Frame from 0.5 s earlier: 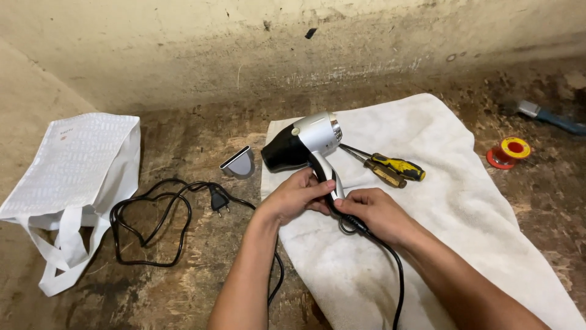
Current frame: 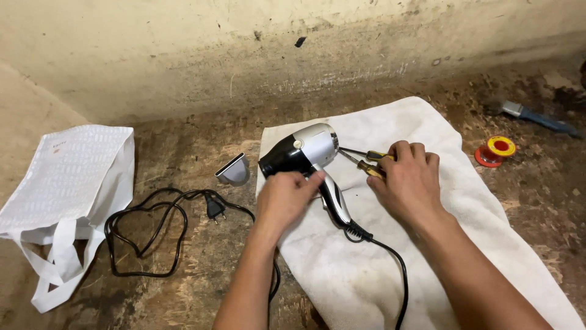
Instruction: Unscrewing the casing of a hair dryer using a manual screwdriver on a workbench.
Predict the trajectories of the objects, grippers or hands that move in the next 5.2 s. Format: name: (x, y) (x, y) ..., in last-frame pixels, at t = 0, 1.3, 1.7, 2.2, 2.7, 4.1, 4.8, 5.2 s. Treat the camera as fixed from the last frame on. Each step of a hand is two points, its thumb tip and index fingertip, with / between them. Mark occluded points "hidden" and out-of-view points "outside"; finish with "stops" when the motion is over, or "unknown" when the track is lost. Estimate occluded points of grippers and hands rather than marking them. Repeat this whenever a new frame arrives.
silver and black hair dryer: (309, 156) (307, 177) (308, 176) (308, 177) (304, 171) (296, 160) stops
screwdriver with translucent amber handle: (369, 169) (357, 217) (353, 214) (338, 208) (324, 203) (323, 179) (340, 162) (342, 162)
left hand: (323, 177)/(311, 196) (316, 205)/(282, 167) (314, 204)/(282, 167) (312, 203)/(281, 167) (314, 199)/(278, 169) (309, 191)/(273, 170) (311, 196)/(273, 170) (311, 195)/(270, 158)
right hand: (373, 181)/(382, 173) (365, 221)/(356, 211) (348, 224)/(345, 217) (340, 217)/(338, 202) (324, 225)/(325, 201) (320, 186)/(322, 178) (339, 167)/(333, 166) (343, 175)/(336, 171)

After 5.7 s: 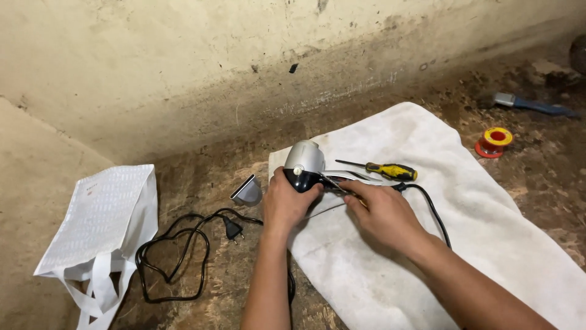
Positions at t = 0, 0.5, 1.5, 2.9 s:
screwdriver with translucent amber handle: (353, 195) (319, 184) (317, 181) (369, 168)
right hand: (350, 202)/(340, 189) (330, 206)/(321, 187) (333, 203)/(323, 185) (368, 151)/(369, 144)

